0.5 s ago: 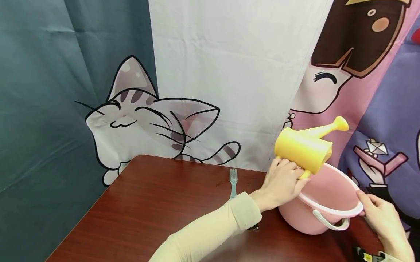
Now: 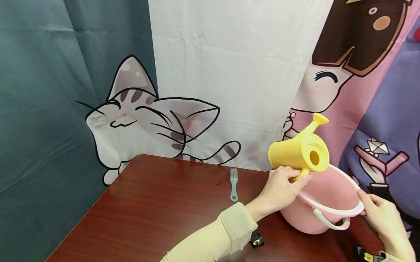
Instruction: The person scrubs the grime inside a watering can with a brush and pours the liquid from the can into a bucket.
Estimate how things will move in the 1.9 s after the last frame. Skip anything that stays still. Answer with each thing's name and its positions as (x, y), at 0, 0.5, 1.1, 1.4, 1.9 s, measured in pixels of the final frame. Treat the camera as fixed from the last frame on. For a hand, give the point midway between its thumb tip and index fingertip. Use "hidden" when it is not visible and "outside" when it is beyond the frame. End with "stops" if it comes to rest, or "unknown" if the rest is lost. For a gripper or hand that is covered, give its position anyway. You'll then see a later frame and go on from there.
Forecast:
yellow watering can: (299, 154) (269, 161) (218, 169) (198, 172) hidden
left hand: (310, 182) (274, 183) (216, 187) (198, 187) unknown

